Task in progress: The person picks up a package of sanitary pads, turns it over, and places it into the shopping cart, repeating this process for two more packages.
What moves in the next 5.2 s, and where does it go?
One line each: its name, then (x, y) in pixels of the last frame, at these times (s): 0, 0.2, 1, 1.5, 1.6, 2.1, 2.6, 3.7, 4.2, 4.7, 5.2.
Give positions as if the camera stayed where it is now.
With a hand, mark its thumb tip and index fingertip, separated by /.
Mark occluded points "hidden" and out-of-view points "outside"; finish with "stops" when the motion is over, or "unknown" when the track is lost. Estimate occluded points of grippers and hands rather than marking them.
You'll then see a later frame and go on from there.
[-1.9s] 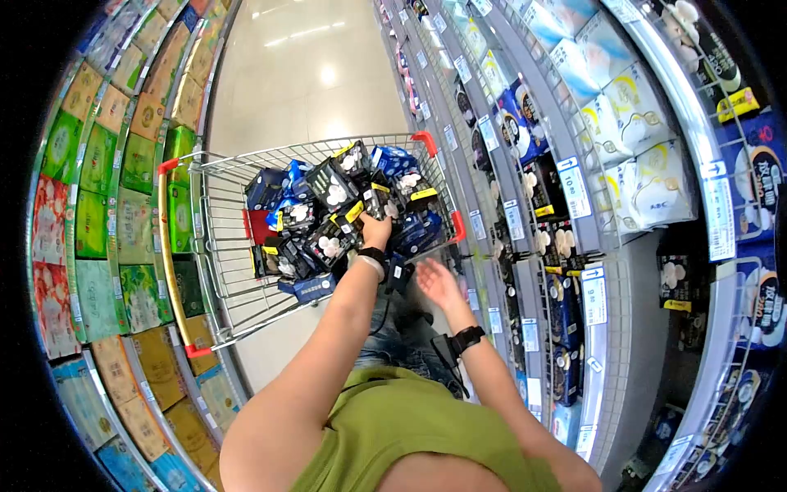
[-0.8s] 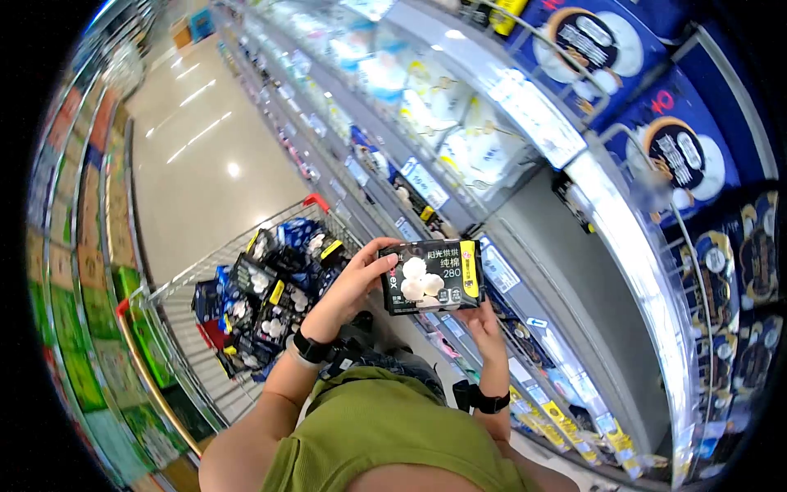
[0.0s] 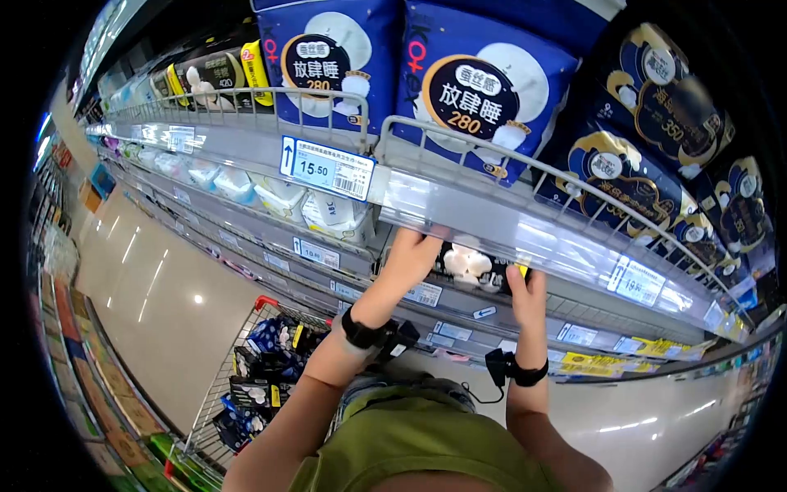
black sanitary pad package with cotton print and yellow stripe: (473, 264) (466, 258) (467, 254) (457, 277) (443, 311) (410, 362) (403, 347) (451, 359) (497, 374) (517, 368) (525, 364)
left hand: (447, 220)/(446, 210) (445, 217)/(439, 205) (439, 211)/(441, 207) (421, 248)/(424, 219) (403, 288)/(412, 257) (376, 345)/(381, 328) (368, 335)/(383, 331) (420, 344)/(432, 343) (480, 359)/(484, 359) (505, 367)/(485, 341) (511, 377)/(496, 337)
right hand: (504, 266)/(511, 247) (501, 252)/(505, 239) (502, 253)/(497, 247) (477, 310)/(502, 269) (464, 343)/(484, 300) (437, 350)/(424, 345) (432, 337)/(419, 334) (492, 341)/(472, 338) (528, 361)/(513, 356) (552, 363)/(535, 355) (548, 364)/(534, 353)

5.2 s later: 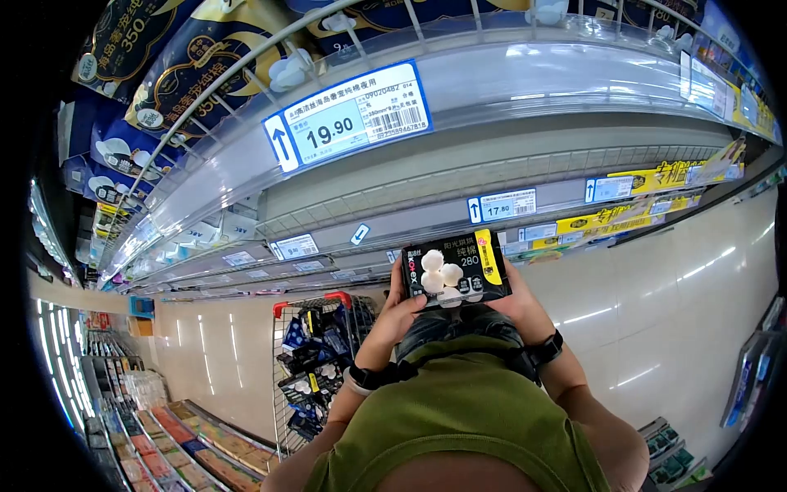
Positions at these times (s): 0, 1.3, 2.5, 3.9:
black sanitary pad package with cotton print and yellow stripe: (455, 269) (455, 277) (462, 279) (452, 334)
left hand: (425, 296)/(405, 251) (431, 283)/(410, 253) (424, 278)/(412, 255) (449, 297)/(459, 289)
right hand: (494, 256)/(473, 249) (503, 252)/(496, 238) (510, 257)/(498, 239) (460, 336)/(461, 260)

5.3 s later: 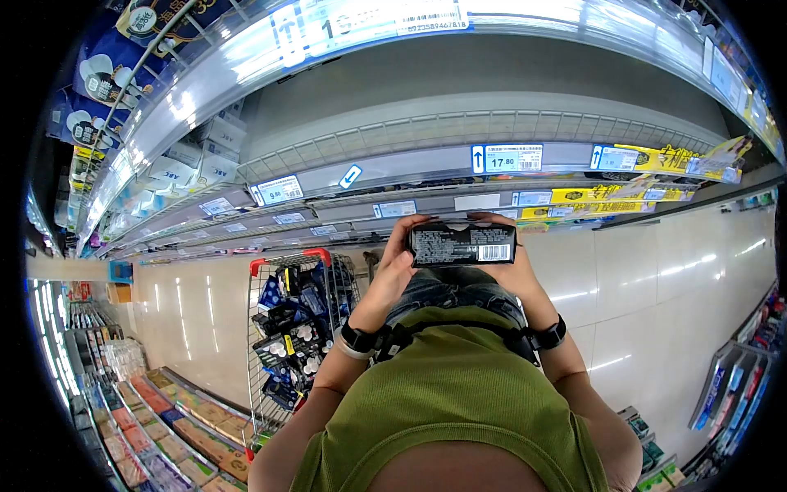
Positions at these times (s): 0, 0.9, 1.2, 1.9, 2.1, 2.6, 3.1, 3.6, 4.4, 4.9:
black sanitary pad package with cotton print and yellow stripe: (461, 244) (460, 238) (450, 238) (452, 241) (462, 244) (436, 240) (427, 239) (410, 240) (420, 232) (412, 237)
left hand: (409, 249)/(423, 216) (408, 241)/(420, 212) (430, 241)/(413, 204) (401, 243)/(400, 199) (425, 280)/(410, 202) (423, 268)/(404, 219) (407, 261)/(394, 220) (390, 263)/(375, 225) (374, 259)/(378, 232) (391, 270)/(372, 226)
right hand: (470, 260)/(484, 218) (468, 259)/(483, 216) (469, 250)/(475, 219) (497, 218)/(488, 209) (496, 223)/(488, 209) (469, 240)/(480, 188) (447, 261)/(453, 214) (429, 259)/(432, 214) (444, 245)/(445, 217) (447, 238)/(448, 211)

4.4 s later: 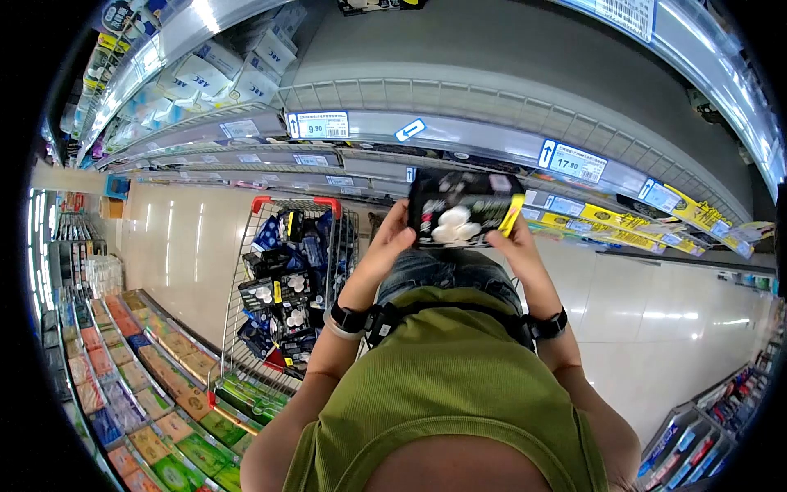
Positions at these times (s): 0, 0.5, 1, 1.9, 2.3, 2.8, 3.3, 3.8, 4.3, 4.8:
black sanitary pad package with cotton print and yellow stripe: (464, 209) (458, 212) (392, 73) (364, 21) (359, 15) stops
black sanitary pad package with cotton print and yellow stripe: hidden hidden hidden hidden hidden hidden (292, 292) (277, 266) (375, 201) (425, 214)
left hand: (414, 225)/(420, 197) (430, 241)/(417, 190) (352, 100)/(337, 61) (345, 16)/(328, 3) (267, 29)/(261, 22) (330, 282)/(317, 269) (292, 293)/(294, 299) (277, 266)/(274, 270) (353, 234)/(339, 187) (386, 235)/(392, 208)
right hand: (486, 229)/(490, 201) (498, 223)/(499, 196) (442, 107)/(461, 62) (362, 1)/outside (428, 68)/(416, 20) (445, 231)/(434, 212) (414, 257)/(408, 239) (438, 241)/(430, 220) (401, 248)/(385, 177) (487, 182)/(442, 214)

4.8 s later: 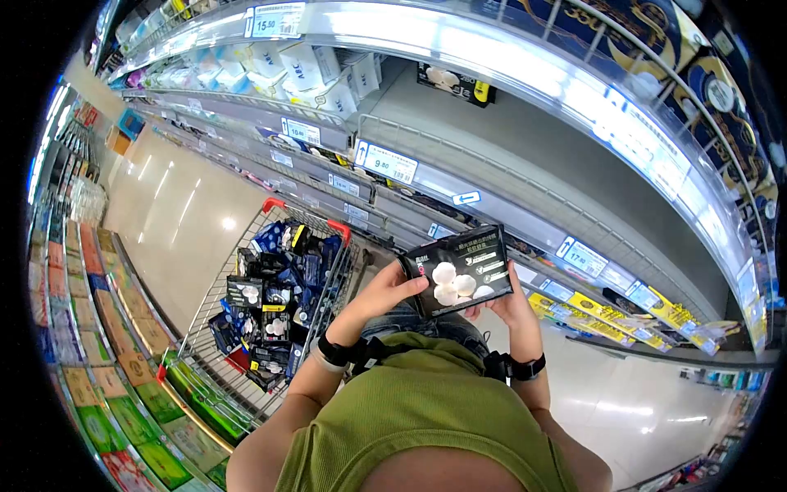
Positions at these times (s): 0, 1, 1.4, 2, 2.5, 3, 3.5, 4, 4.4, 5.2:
black sanitary pad package with cotton print and yellow stripe: (457, 271) (445, 291) (409, 313) (360, 359) (374, 388) (442, 435) (470, 449) (478, 436) (466, 401) (378, 328)
left hand: (426, 280)/(431, 257) (432, 297)/(417, 241) (388, 326)/(381, 261) (337, 379)/(335, 312) (353, 408)/(344, 346) (427, 459)/(414, 409) (450, 478)/(439, 427) (455, 460)/(457, 408) (444, 429)/(441, 366) (357, 354)/(344, 281)
right hand: (514, 258)/(468, 274) (476, 296)/(473, 276) (447, 314)/(443, 295) (398, 363)/(400, 341) (410, 390)/(414, 362) (476, 431)/(468, 408) (504, 439)/(500, 412) (513, 429)/(506, 406) (505, 394)/(505, 367) (425, 327)/(436, 303)

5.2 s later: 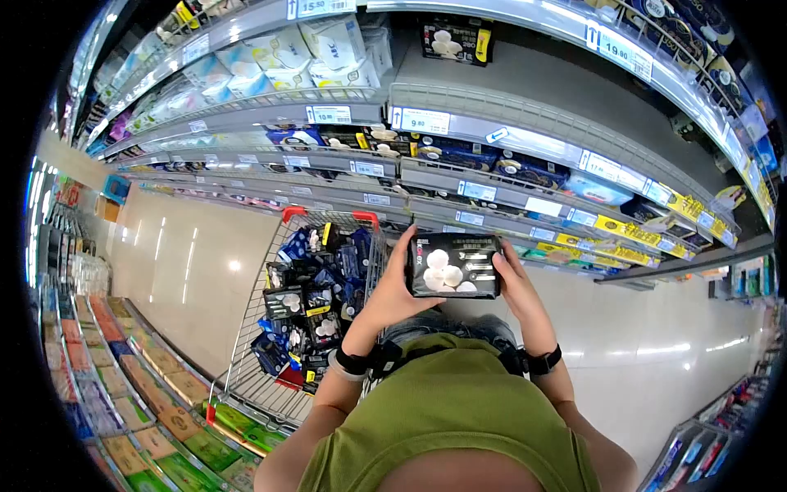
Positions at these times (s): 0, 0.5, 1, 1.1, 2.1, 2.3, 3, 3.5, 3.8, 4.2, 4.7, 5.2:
black sanitary pad package with cotton print and yellow stripe: (454, 266) (444, 265) (450, 262) (456, 267) (411, 257) (420, 252) (434, 258) (439, 259) (439, 259) (441, 266) (434, 260) (443, 252)
left hand: (441, 297)/(415, 224) (431, 296)/(404, 225) (437, 298)/(409, 224) (439, 301)/(417, 231) (395, 293)/(368, 214) (399, 287)/(373, 216) (414, 289)/(388, 219) (417, 284)/(400, 219) (417, 281)/(401, 221) (420, 293)/(420, 248) (416, 282)/(422, 273) (426, 266)/(416, 220)
right hand: (497, 251)/(494, 235) (480, 261)/(478, 223) (458, 311)/(454, 268) (458, 310)/(462, 255) (455, 297)/(464, 226) (460, 297)/(467, 228) (476, 284)/(482, 232) (479, 281)/(489, 234) (476, 284)/(498, 227) (470, 284)/(480, 241) (484, 255)/(471, 231) (469, 271)/(481, 226)

